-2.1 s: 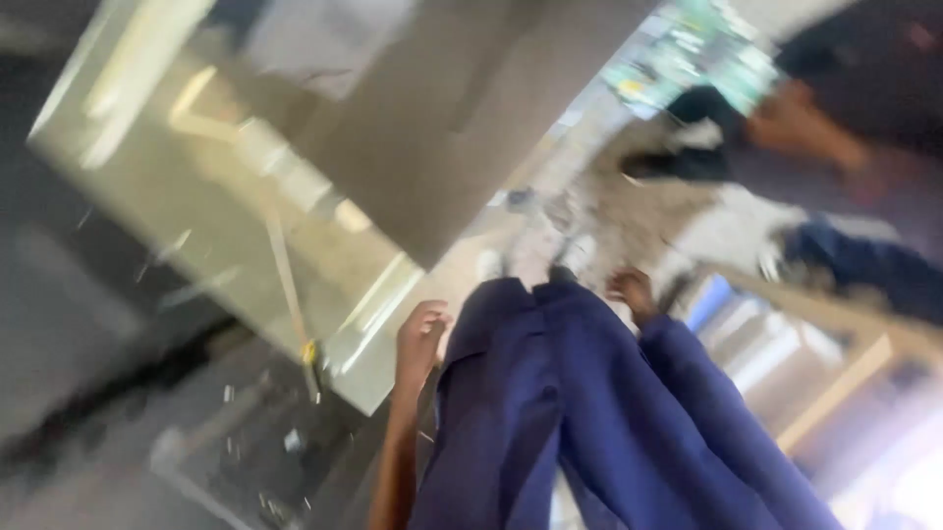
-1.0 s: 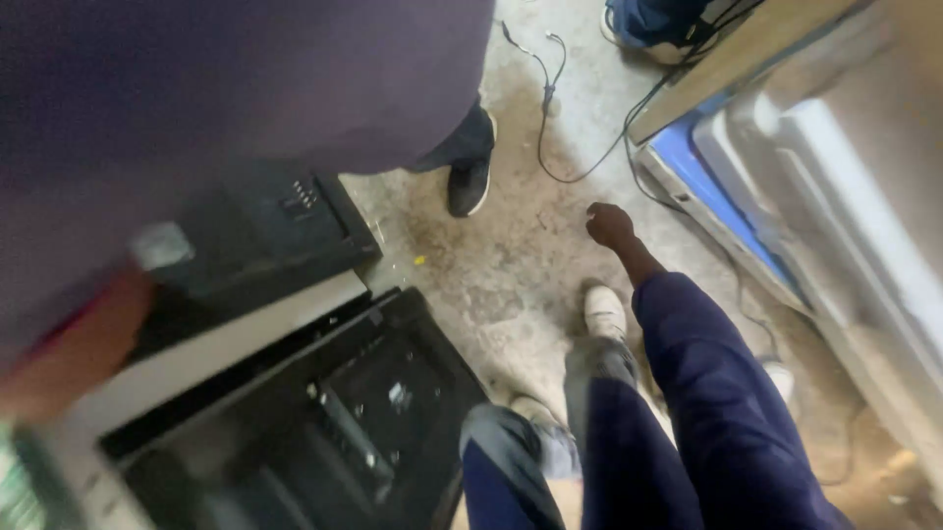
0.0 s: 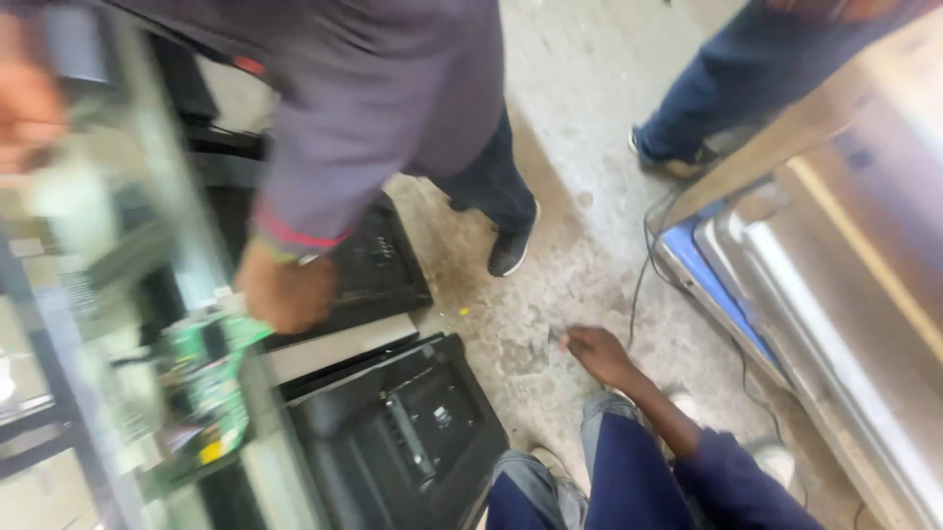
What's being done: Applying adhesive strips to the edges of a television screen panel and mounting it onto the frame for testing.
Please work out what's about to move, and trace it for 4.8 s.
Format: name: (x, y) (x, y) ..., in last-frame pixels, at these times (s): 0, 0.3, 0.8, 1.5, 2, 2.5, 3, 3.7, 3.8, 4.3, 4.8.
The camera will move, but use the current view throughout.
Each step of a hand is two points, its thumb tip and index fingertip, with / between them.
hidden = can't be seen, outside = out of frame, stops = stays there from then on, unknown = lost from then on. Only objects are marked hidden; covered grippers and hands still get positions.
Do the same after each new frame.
black power cable with white connector: (631, 331) outside outside outside (201, 507) (215, 453) (216, 449) (215, 450) (213, 451) (214, 448) (209, 443)
green circuit board: (214, 375) (214, 375) (214, 375) (214, 375) (207, 347) (231, 333) (241, 329) (245, 328) (256, 327) (268, 323) (260, 319)
right hand: (560, 337)/(569, 356) outside outside outside (219, 322)/(220, 316) (210, 291)/(205, 284) (222, 286)/(213, 287) (223, 292)/(216, 282) (233, 292)/(226, 280) (243, 289)/(233, 276) (234, 291)/(227, 277)

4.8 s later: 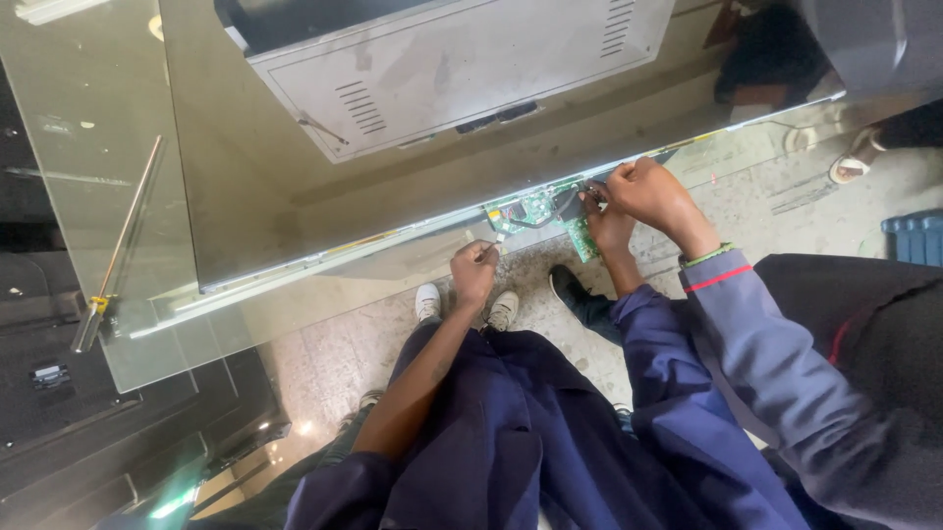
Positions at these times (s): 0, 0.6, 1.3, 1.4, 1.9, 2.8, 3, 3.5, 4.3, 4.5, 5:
black power cable with white connector: (488, 249) (472, 254) (468, 256) (464, 253) (469, 247) (480, 256) (482, 252) (486, 272) stops
green circuit board: (551, 209) (540, 214) (536, 230) (532, 226) (531, 220) (542, 210) (541, 212) (554, 216) (549, 218) stops
left hand: (494, 249)/(502, 251) (482, 253)/(483, 248) (479, 253)/(482, 254) (474, 252)/(478, 254) (477, 247)/(483, 252) (489, 254)/(493, 256) (492, 256)/(492, 254) (490, 271)/(498, 273) stops
right hand: (575, 192)/(586, 182) (597, 189)/(612, 197) (604, 199)/(600, 204) (613, 194)/(607, 198) (594, 186)/(596, 185) (603, 181)/(618, 188) (593, 183)/(609, 178) (595, 236)/(618, 209) (630, 243)/(636, 239) (645, 226)/(648, 226) (655, 234)/(652, 231)

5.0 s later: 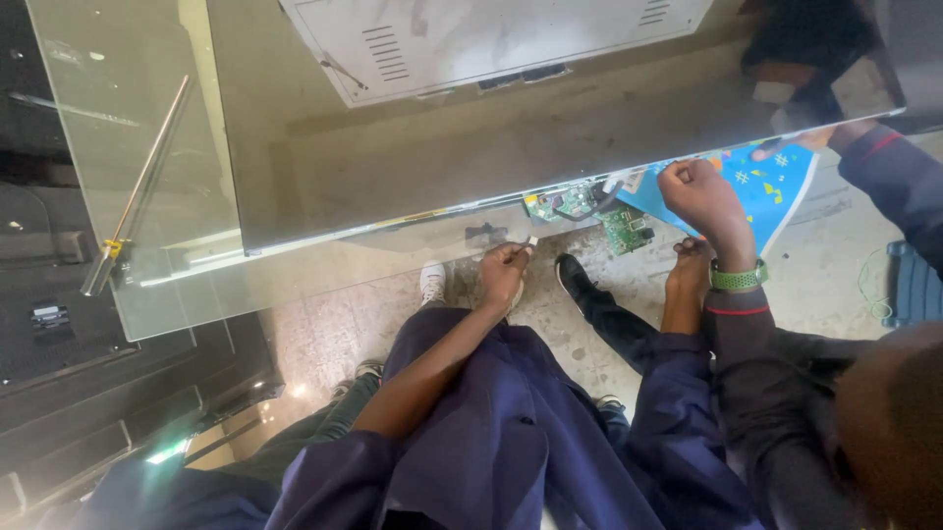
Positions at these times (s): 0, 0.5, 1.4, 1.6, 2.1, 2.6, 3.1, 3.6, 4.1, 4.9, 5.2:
right hand: (695, 228)/(692, 226) (672, 229)/(669, 233) (647, 253)/(644, 255) (621, 266)/(637, 259) (597, 292)/(613, 274) (601, 287)/(613, 272) (621, 274)/(628, 261) (619, 270)/(625, 260) (619, 269)/(622, 267) (554, 261)/(553, 266) (542, 277)/(535, 279)

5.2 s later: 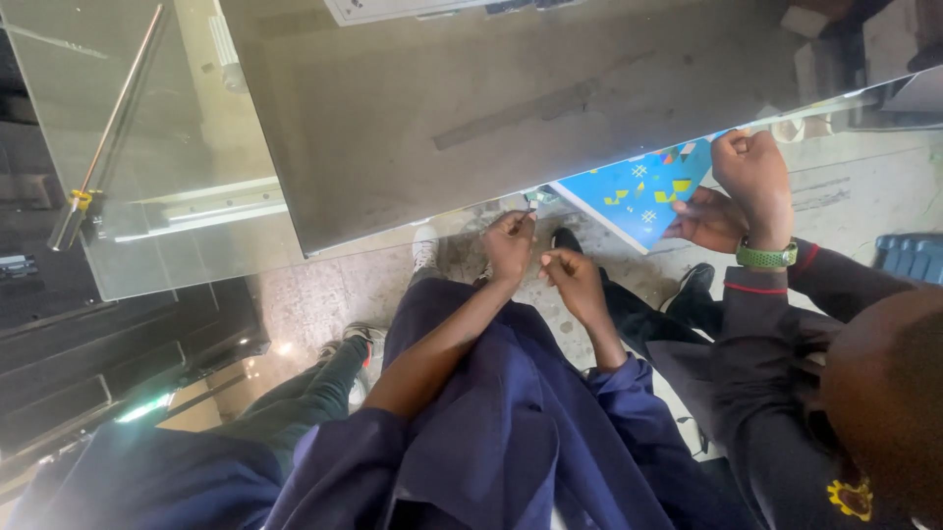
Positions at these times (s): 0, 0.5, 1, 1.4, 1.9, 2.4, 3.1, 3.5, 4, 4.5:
black power cable with white connector: (523, 219) (522, 219) (532, 221) (574, 222) (597, 230) (601, 227) (557, 258) (553, 261) (553, 258) (547, 231)
blue patterned booklet: (641, 188) (630, 195) (627, 192) (609, 182) (559, 188) (562, 188) (546, 191) (555, 188) (557, 188) (598, 202)
left hand: (529, 214)/(536, 218) (530, 215)/(534, 219) (529, 216)/(532, 219) (530, 211)/(534, 217) (523, 211)/(520, 225) (524, 211)/(525, 215) (530, 214)/(527, 209) (532, 222)/(531, 209) (528, 221)/(529, 211) (506, 247)/(499, 238)
right hand: (547, 256)/(540, 258) (555, 233)/(564, 185) (561, 234)/(553, 185) (561, 219)/(553, 183) (520, 207)/(542, 193) (524, 209)/(542, 192) (515, 211)/(534, 193) (528, 210)/(542, 188) (536, 215)/(544, 189) (541, 237)/(557, 193)

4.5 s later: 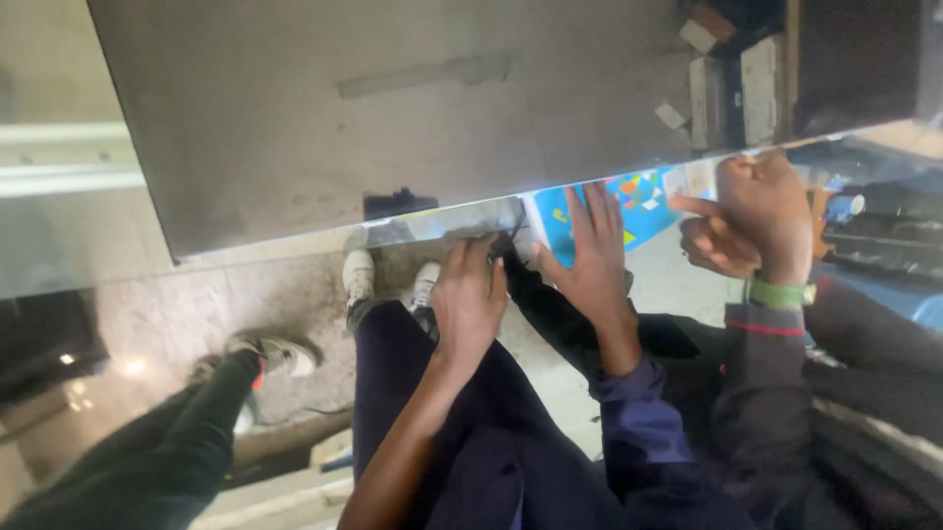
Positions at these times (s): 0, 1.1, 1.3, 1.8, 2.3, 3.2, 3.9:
black power cable with white connector: (511, 236) (474, 279) stops
blue patterned booklet: (626, 209) (598, 213) (598, 211) (605, 217) (610, 214) (615, 241) (617, 242)
left hand: (503, 259)/(494, 246) (440, 356)/(448, 340) (450, 341)/(460, 322) (493, 355)/(503, 341) (495, 347)/(505, 337) (543, 252)/(544, 225) (524, 219)/(521, 218)
right hand: (542, 247)/(571, 193) (583, 311)/(580, 297) (591, 282)/(586, 272) (600, 273)/(596, 271) (608, 275)/(601, 266) (605, 283)/(595, 282) (610, 282)/(607, 288)

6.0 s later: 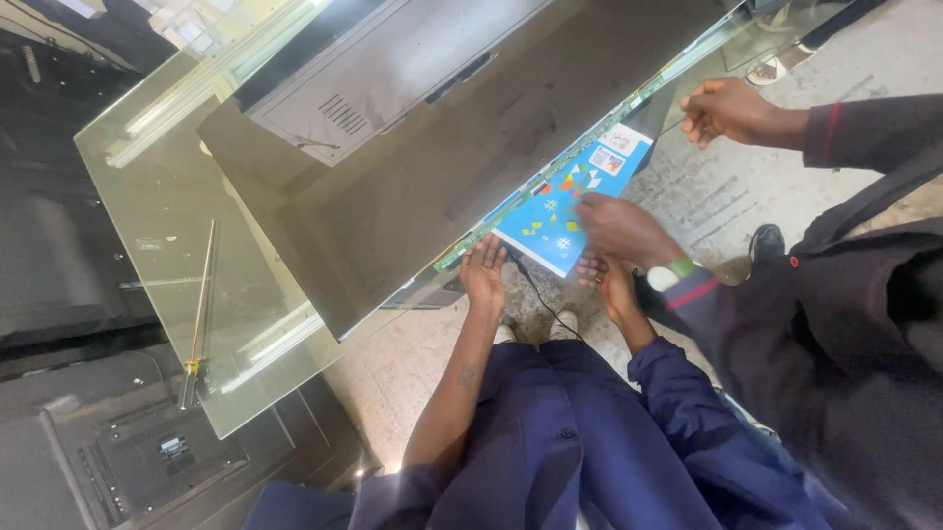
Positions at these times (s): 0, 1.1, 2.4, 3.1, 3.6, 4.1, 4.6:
right hand: (605, 247)/(586, 251) (597, 242)/(604, 223) (604, 244)/(610, 224) (610, 246)/(614, 225) (611, 248)/(615, 226) (608, 247)/(610, 227) (634, 215)/(633, 203)

